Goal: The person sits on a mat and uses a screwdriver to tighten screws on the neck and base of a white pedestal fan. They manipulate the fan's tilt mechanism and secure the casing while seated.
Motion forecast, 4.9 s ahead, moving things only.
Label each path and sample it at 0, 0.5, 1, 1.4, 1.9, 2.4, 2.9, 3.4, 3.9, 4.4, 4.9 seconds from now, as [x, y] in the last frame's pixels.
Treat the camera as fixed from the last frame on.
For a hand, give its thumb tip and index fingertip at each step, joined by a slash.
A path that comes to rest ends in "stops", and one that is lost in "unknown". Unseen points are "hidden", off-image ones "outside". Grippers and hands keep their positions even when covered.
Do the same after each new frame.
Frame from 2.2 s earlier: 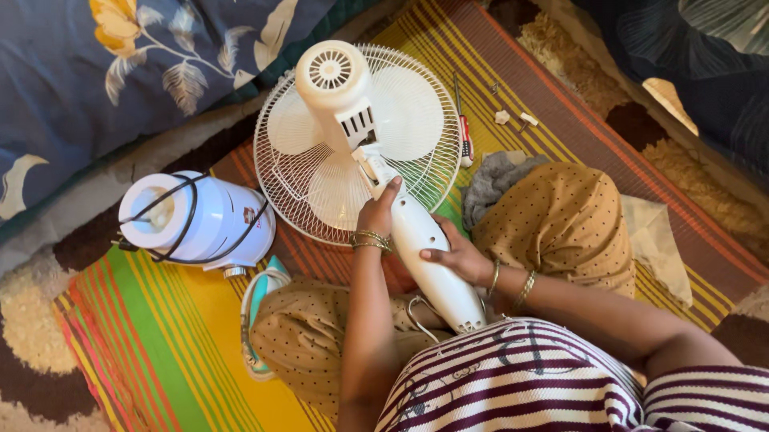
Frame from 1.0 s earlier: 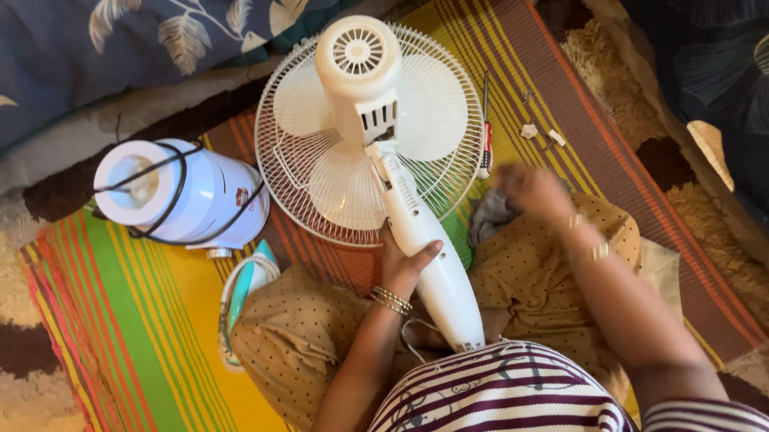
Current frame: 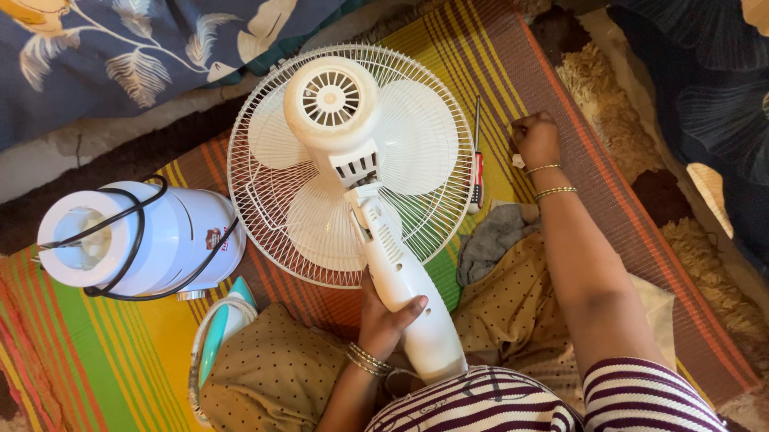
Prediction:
right hand: [516, 130]/[514, 122] [522, 126]/[522, 123] [479, 185]/[480, 181] [409, 269]/[407, 263] [413, 272]/[406, 261] [436, 284]/[435, 270] [436, 323]/[439, 307] [480, 267]/[482, 262] [535, 147]/[541, 124] [520, 133]/[528, 132] [515, 161]/[529, 164]

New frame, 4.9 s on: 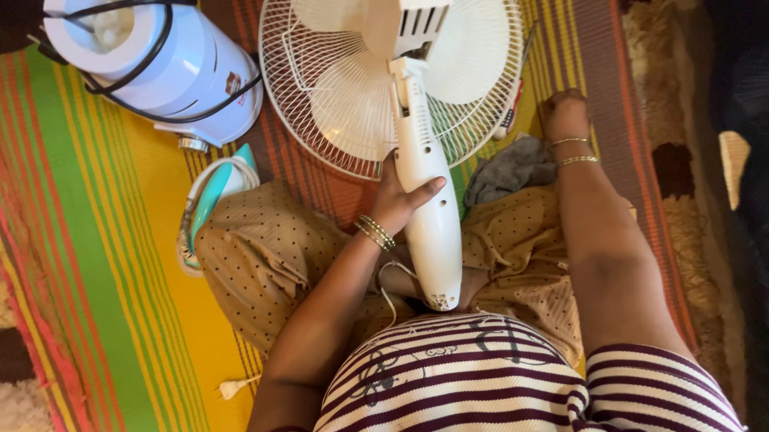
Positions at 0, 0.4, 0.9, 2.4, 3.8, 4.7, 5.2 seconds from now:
white pedestal fan: [407, 72] [408, 68] [403, 71] [399, 95] [405, 66] [403, 82] [397, 83]
left hand: [441, 182]/[405, 145] [440, 180]/[403, 146] [438, 181]/[414, 152] [432, 167]/[406, 139] [441, 174]/[407, 136] [443, 176]/[417, 140] [441, 173]/[421, 142]
right hand: [544, 99]/[556, 106] [562, 109]/[559, 104] [557, 114]/[561, 110] [449, 294]/[457, 291] [553, 102]/[558, 101] [404, 159]/[400, 150] [445, 109]/[433, 103]

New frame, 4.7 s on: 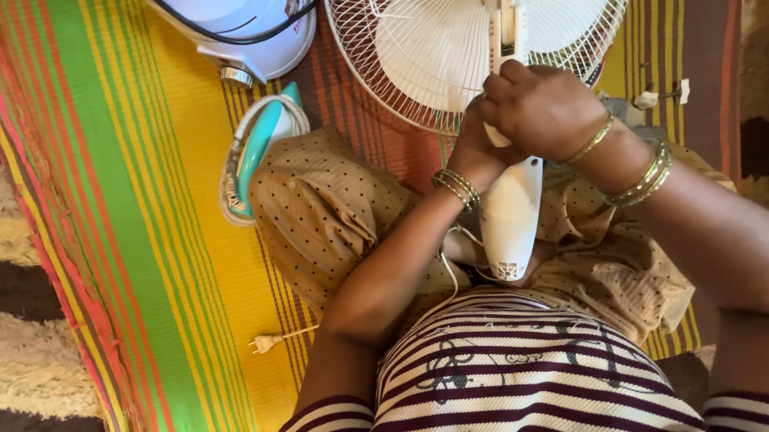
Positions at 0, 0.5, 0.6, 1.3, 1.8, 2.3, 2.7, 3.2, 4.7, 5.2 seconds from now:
white pedestal fan: [507, 30] [503, 30] [508, 32] [510, 46] [514, 49] [511, 69] [503, 71] [504, 65] outside [525, 1]
screwdriver with stars-and-stripes handle: [605, 61] [605, 61] [605, 61] [605, 61] [605, 61] [605, 61] [605, 61] [605, 61] [605, 61] [671, 13]
small metal screw: [643, 66] hidden hidden hidden hidden hidden [488, 212] hidden hidden hidden
left hand: [534, 147]/[508, 102] [539, 144]/[513, 106] [545, 143]/[512, 104] [550, 145]/[517, 109] [548, 148]/[500, 95] [545, 137]/[491, 87] [538, 135]/[499, 93] [540, 136]/[498, 93] [542, 142]/[509, 102] [547, 149]/[512, 108]
right hand: [503, 123]/[500, 112] [555, 68]/[542, 58] [633, 45]/[632, 26] [635, 84]/[637, 72] [638, 80]/[641, 82] [596, 126]/[598, 140] [498, 224]/[492, 212] [486, 232]/[483, 225] [581, 97]/[617, 58] [661, 62]/[683, 51]

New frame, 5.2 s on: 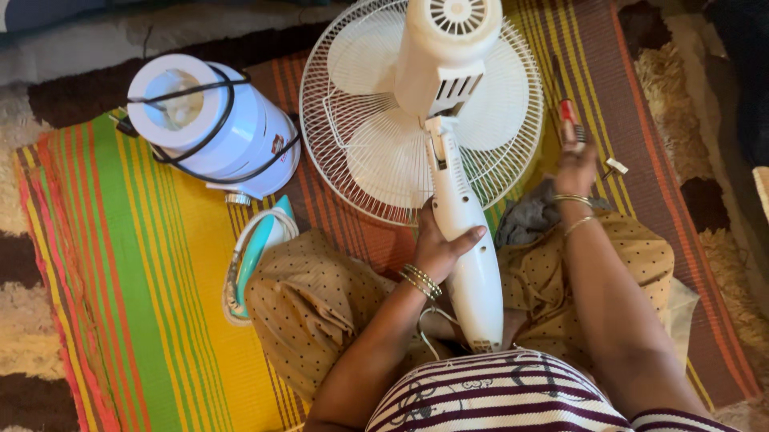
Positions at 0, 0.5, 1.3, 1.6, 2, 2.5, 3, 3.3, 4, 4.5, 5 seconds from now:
screwdriver with stars-and-stripes handle: [566, 110] [594, 138] [621, 265] [573, 292] [543, 287] [513, 278] [470, 263] [448, 272] [469, 299] [494, 294] [472, 295]
right hand: [574, 142]/[588, 133] [636, 158]/[618, 158] outside/[752, 271] [696, 332]/[678, 288] [634, 328]/[634, 276] [593, 314]/[592, 270] [517, 290]/[534, 253] [473, 301]/[472, 252] [515, 419]/[475, 404] [476, 332]/[483, 314] [509, 331]/[485, 321]

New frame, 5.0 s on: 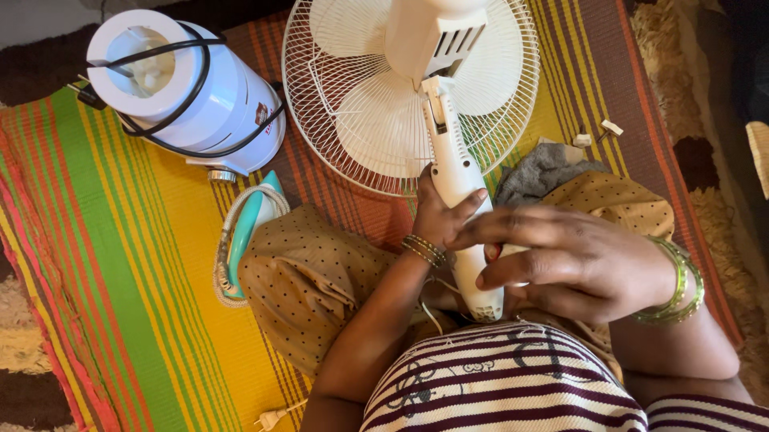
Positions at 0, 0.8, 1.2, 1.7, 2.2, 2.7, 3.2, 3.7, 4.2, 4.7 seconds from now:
white pedestal fan: [437, 89] [437, 89] [436, 89] [437, 91] [437, 95] [433, 87] [423, 85] [447, 99] [432, 108] [440, 100]
screwdriver with stars-and-stripes handle: [495, 250] [510, 269] [496, 240] [483, 233] [457, 273] [451, 265] [443, 266] [448, 263] [443, 273] [461, 283]
left hand: [482, 193]/[443, 164] [481, 191]/[448, 166] [483, 194]/[451, 167] [471, 211]/[443, 160] [474, 246]/[474, 241] [470, 219]/[483, 203] [448, 210]/[462, 204] [466, 263]/[483, 228] [415, 267]/[396, 261] [514, 230]/[516, 194]
right hand: [518, 292]/[495, 282] [534, 299]/[497, 289] [475, 278]/[490, 261] [465, 238]/[515, 253] [482, 299]/[430, 292] [454, 298]/[436, 268] [453, 303]/[436, 276] [482, 290]/[442, 294] [429, 318]/[412, 294] [472, 319]/[435, 282]

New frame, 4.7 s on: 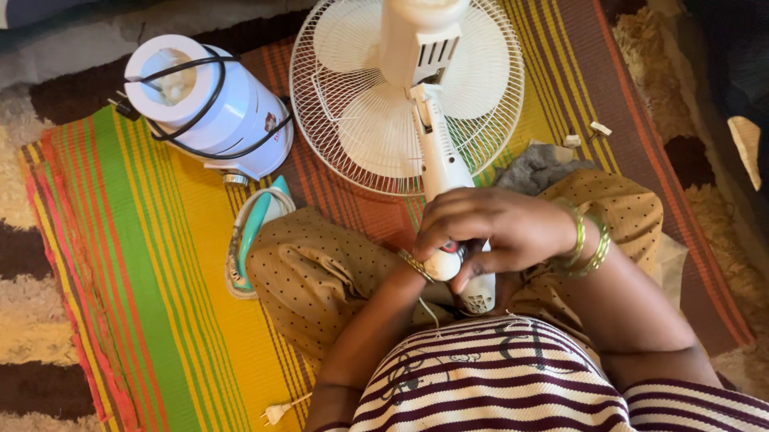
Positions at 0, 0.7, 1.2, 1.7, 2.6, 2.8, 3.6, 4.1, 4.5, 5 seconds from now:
screwdriver with stars-and-stripes handle: [446, 254] [460, 226] [447, 270] [446, 258] [452, 250] [461, 250] [472, 243] [480, 244] [484, 237] [464, 233]
left hand: [499, 213]/[501, 181] [467, 223]/[460, 197] [457, 247]/[463, 218] [465, 258]/[460, 221] [463, 234]/[459, 202] [472, 246]/[467, 212] [470, 239]/[455, 202] [471, 241]/[463, 209] [465, 236]/[466, 214] [468, 237]/[468, 202]
right hand: [457, 288]/[422, 254] [436, 264]/[434, 208] [438, 307]/[438, 275] [436, 290]/[431, 258] [453, 276]/[427, 239] [432, 275]/[438, 243] [462, 279]/[448, 237] [482, 271]/[464, 236] [490, 275]/[465, 258] [484, 299]/[458, 209]

